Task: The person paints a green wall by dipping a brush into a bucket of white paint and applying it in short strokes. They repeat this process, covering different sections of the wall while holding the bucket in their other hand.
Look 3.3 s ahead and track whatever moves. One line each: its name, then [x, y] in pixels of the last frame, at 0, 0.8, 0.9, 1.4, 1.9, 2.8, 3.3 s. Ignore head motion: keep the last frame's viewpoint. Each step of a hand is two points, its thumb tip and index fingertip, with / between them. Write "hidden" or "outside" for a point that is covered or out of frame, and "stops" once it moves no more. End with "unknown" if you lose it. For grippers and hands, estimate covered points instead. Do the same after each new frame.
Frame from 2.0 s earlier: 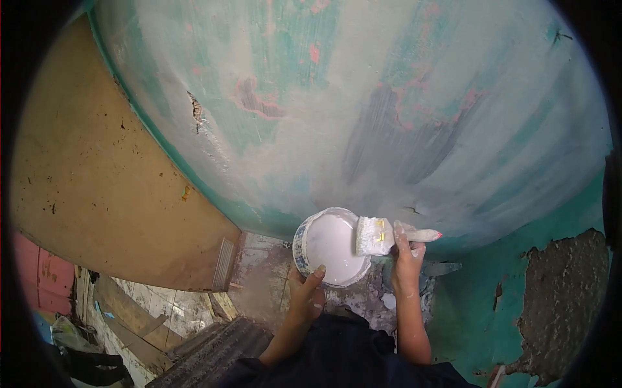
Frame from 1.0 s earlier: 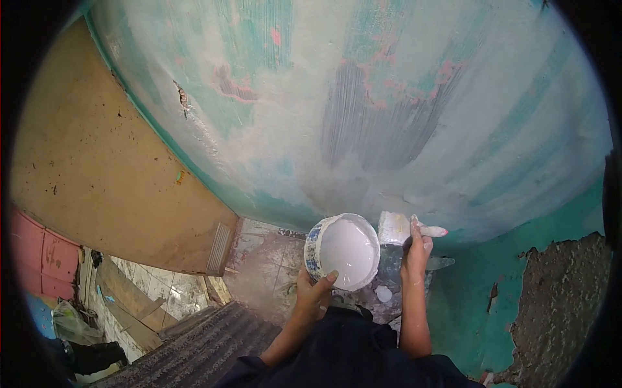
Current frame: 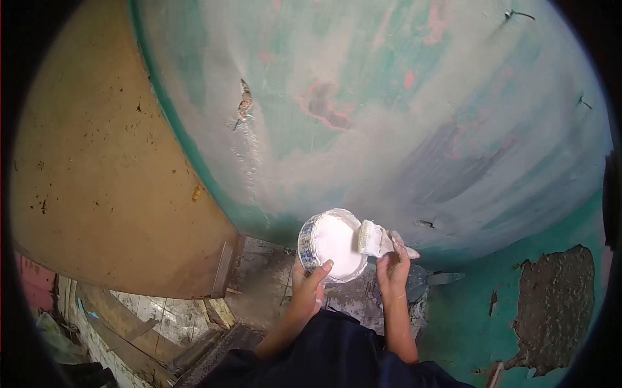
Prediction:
small white paint bucket: [332, 245] [319, 257] [322, 257] [345, 254] [359, 252] [363, 261] [369, 258]
paintbrush with red-tipped handle: [385, 243] [388, 247] [417, 231] [535, 90] [551, 78] [534, 87] hidden
left hand: [329, 265]/[320, 241] [308, 278]/[305, 248] [308, 277]/[305, 249] [331, 274]/[325, 247] [346, 268]/[338, 250] [354, 273]/[346, 258] [359, 273]/[354, 262]
right hand: [397, 244]/[394, 233] [399, 251]/[396, 245] [425, 237]/[422, 228] [535, 103]/[538, 83] [546, 88]/[551, 67] [532, 94]/[532, 77] unknown

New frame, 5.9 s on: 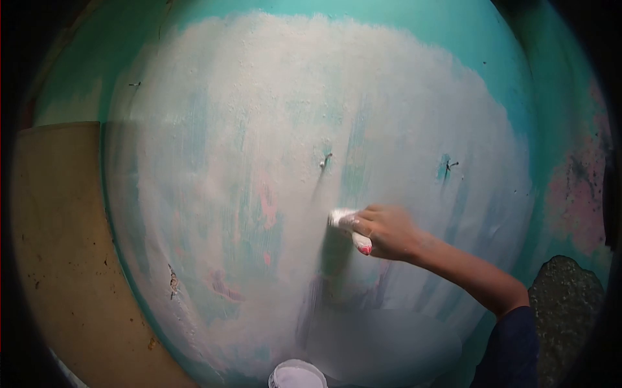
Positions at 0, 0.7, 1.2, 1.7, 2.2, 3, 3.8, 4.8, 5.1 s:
small white paint bucket: [297, 377] [255, 387] outside [221, 387] [221, 384] [229, 380] outside outside [217, 385]
paintbrush with red-tipped handle: [351, 225] [323, 322] [326, 280] [308, 337] [293, 366] outside outside [319, 378] [278, 368]
left hand: outside/[284, 385] outside/[238, 384] outside/[212, 387] unknown
right hand: [360, 224]/[346, 216] [329, 323]/[320, 314] [329, 289]/[325, 274] [309, 343]/[305, 333] [294, 372]/[290, 361] [261, 387]/[266, 387] [327, 387]/[324, 384] [323, 378]/[327, 373] [276, 368]/[281, 363]

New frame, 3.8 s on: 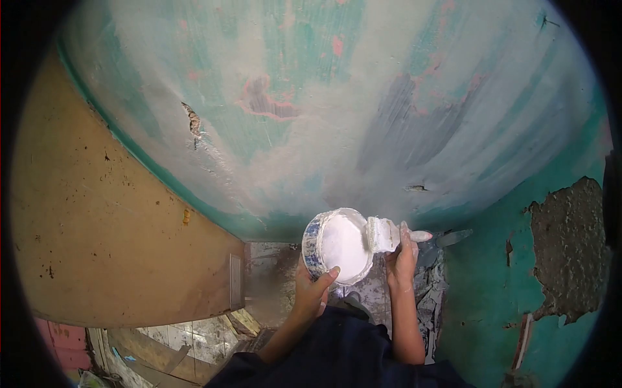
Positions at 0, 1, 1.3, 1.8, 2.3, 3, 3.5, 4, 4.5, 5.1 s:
small white paint bucket: [337, 247] [332, 254] [277, 248] [201, 235] [197, 235] [187, 237] [195, 242] [200, 243] [204, 244] [208, 247]
paintbrush with red-tipped handle: [395, 236] [389, 215] [346, 205] [259, 163] [248, 140] [281, 195] [310, 191] [313, 137] [326, 155] [324, 182]
left hand: [336, 272]/[323, 242] [331, 272]/[324, 257] [272, 264]/[267, 248] [189, 248]/[193, 232] [181, 246]/[189, 231] [170, 249]/[179, 234] [175, 250]/[185, 239] unknown
right hand: [403, 229]/[398, 223] [395, 215]/[396, 208] [346, 206]/[348, 197] [264, 173]/[258, 159] [250, 157]/[243, 138] [284, 189]/[291, 188] [312, 191]/[316, 192] [317, 137]/[326, 133] [329, 152]/[334, 154] [329, 178]/[332, 181]

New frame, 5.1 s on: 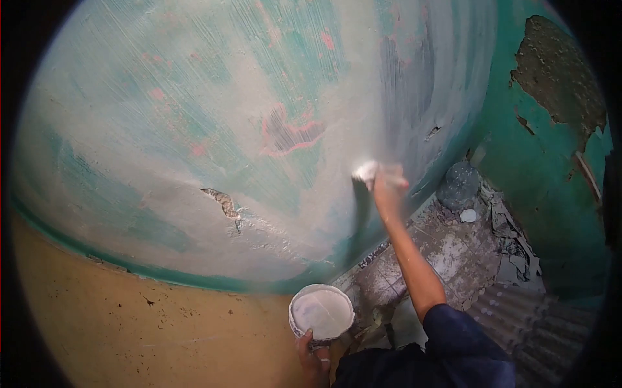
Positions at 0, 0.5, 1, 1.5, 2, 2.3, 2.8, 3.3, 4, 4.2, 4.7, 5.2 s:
small white paint bucket: [318, 312] [321, 312] [323, 315] [324, 318] [324, 320] [325, 318] [325, 312] [378, 259] [470, 187] [482, 184] [475, 154] [459, 129]
paintbrush with red-tipped handle: [378, 176] [379, 204] [373, 176] [371, 190] [374, 219] [362, 185] [381, 211] [440, 225] [499, 185] [507, 188] [516, 170] [503, 131]
right hand: [381, 168]/[382, 170] [381, 199]/[385, 199] [376, 173]/[380, 172] [371, 184]/[375, 187] [374, 215]/[379, 216] [361, 187]/[369, 182] [383, 206]/[387, 208] [441, 217]/[443, 217] [507, 174]/[502, 172] [514, 181]/[508, 178] [529, 172]/[522, 169] [509, 132]/[505, 131]

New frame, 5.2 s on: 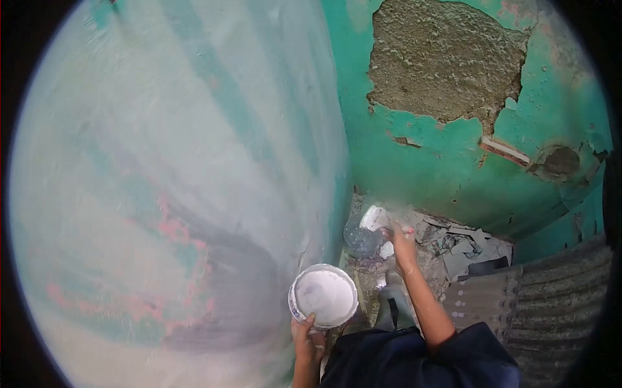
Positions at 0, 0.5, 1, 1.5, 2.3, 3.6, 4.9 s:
small white paint bucket: [323, 297] [333, 248] [344, 230] [344, 233] [342, 255] [357, 251] [389, 237]
paintbrush with red-tipped handle: [385, 223] [334, 157] [325, 128] [326, 94] [299, 36] [301, 30] outside
left hand: [313, 318]/[306, 299] [327, 269]/[317, 262] [340, 246]/[334, 244] [342, 251]/[334, 249] [340, 277]/[333, 267] [357, 273]/[349, 265] [402, 254]/[391, 252]
right hand: [393, 221]/[387, 218] [338, 156]/[336, 158] [339, 128]/[333, 128] [331, 93]/[330, 96] [308, 21]/[311, 34] [305, 31]/[313, 36] outside

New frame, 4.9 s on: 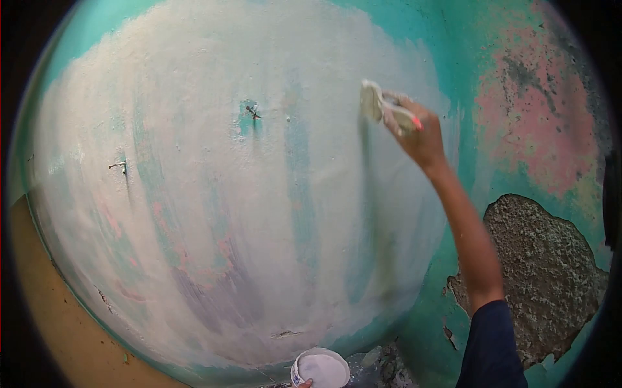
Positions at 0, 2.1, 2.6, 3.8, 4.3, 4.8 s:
small white paint bucket: [320, 371] [318, 361] [328, 345] [310, 340] [329, 332] [366, 332]
paintbrush with red-tipped handle: [385, 107] [378, 94] [372, 291] [350, 337] [379, 320] [448, 157]
left hand: [308, 383]/[312, 379] [311, 378]/[311, 371] [320, 361]/[311, 348] [301, 355]/[296, 340] [318, 346]/[315, 333] [360, 345]/[355, 341]
right hand: [385, 110]/[388, 99] [390, 107]/[373, 92] [375, 281]/[380, 290] [360, 334]/[354, 329] [389, 318]/[383, 313] [459, 154]/[452, 151]

